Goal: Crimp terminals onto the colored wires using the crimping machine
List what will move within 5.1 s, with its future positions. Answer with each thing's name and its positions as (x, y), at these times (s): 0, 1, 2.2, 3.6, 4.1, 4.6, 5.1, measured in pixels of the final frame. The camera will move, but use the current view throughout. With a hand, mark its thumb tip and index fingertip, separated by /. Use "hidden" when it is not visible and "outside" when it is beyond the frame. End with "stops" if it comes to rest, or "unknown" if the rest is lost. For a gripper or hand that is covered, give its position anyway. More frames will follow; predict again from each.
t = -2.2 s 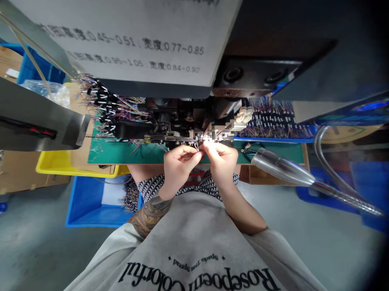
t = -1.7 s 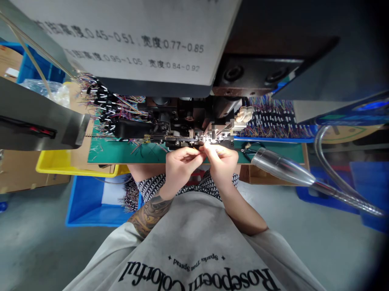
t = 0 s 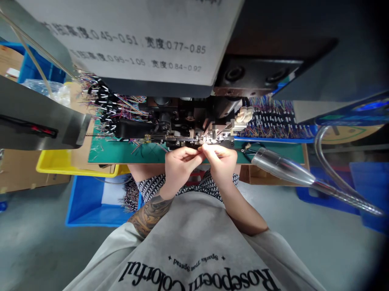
colored wire harness: (201, 149) (198, 169) (263, 122) hidden hidden hidden hidden
colored wire harness: (142, 145) (142, 145) (142, 145) (143, 158) (200, 167) (206, 165) (200, 151)
colored wire harness: hidden hidden (116, 144) hidden (132, 150) stops
left hand: (205, 154)/(202, 154) (190, 159)/(195, 162) (120, 148)/(117, 140) (145, 158)/(149, 159) (203, 169)/(198, 167) (206, 172)/(202, 168) (203, 157)/(202, 157)
right hand: (203, 145)/(198, 150) (209, 184)/(201, 182) (263, 118)/(265, 125) unknown

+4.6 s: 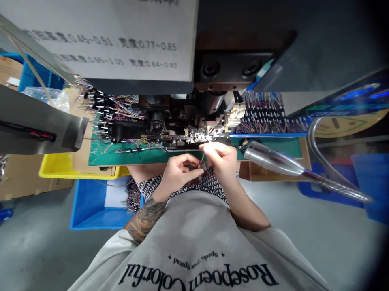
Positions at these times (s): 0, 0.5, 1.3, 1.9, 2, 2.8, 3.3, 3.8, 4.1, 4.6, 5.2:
colored wire harness: (202, 162) (196, 149) (197, 148) (192, 144) (193, 145) (193, 145) (193, 145) (194, 150) (195, 145) stops
left hand: (204, 170)/(200, 166) (200, 154)/(199, 155) (203, 155)/(198, 155) (199, 152)/(197, 151) (200, 154)/(196, 152) (199, 152)/(196, 154) (197, 152)/(196, 153) (199, 155)/(196, 155) (198, 150)/(196, 153) stops

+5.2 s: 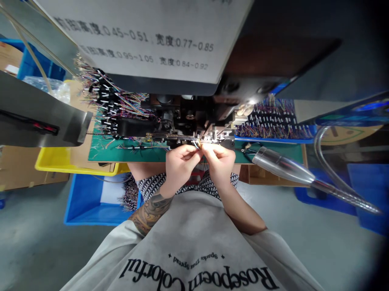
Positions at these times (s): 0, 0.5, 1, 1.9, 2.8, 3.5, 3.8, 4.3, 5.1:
right hand: (204, 146)/(199, 147) (208, 141)/(205, 153) (204, 147)/(200, 150) (207, 144)/(204, 152) (204, 145)/(202, 154) (203, 141)/(203, 152) (203, 144)/(200, 151) (207, 145)/(204, 154) (206, 144)/(204, 153)

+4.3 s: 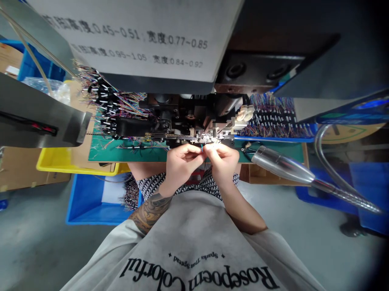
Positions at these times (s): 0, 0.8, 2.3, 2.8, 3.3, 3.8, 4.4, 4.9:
colored wire harness: (202, 148) (203, 149) (293, 130) hidden hidden hidden hidden hidden
colored wire harness: (132, 146) (132, 146) (150, 145) (151, 146) (153, 154) (205, 162) (200, 161) (200, 149)
left hand: (206, 156)/(202, 154) (207, 153)/(204, 153) (146, 148)/(150, 147) (144, 150)/(149, 151) (149, 156)/(150, 156) (202, 166)/(196, 161) (198, 162)/(199, 161) (203, 155)/(200, 155)
right hand: (206, 145)/(204, 153) (206, 143)/(204, 152) (296, 126)/(286, 136) unknown

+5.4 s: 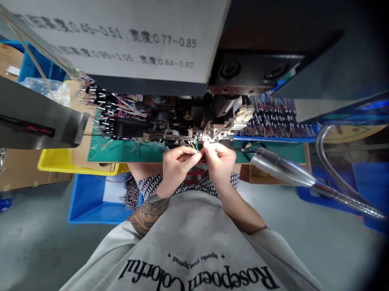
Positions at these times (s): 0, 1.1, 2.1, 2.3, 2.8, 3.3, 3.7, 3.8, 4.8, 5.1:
right hand: (205, 143)/(203, 156) (206, 143)/(203, 153) (202, 146)/(197, 149) (204, 147)/(199, 152) (202, 145)/(197, 149) (204, 142)/(200, 150) (205, 145)/(202, 152) (205, 146)/(201, 152) (207, 142)/(203, 152) (205, 143)/(201, 148)

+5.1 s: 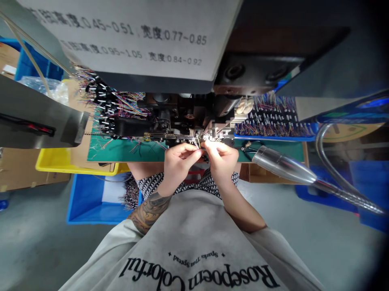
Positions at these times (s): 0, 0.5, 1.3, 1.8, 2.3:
right hand: (206, 142)/(202, 147) (205, 141)/(201, 148) (206, 141)/(202, 151) (207, 143)/(205, 156) (204, 143)/(201, 152)

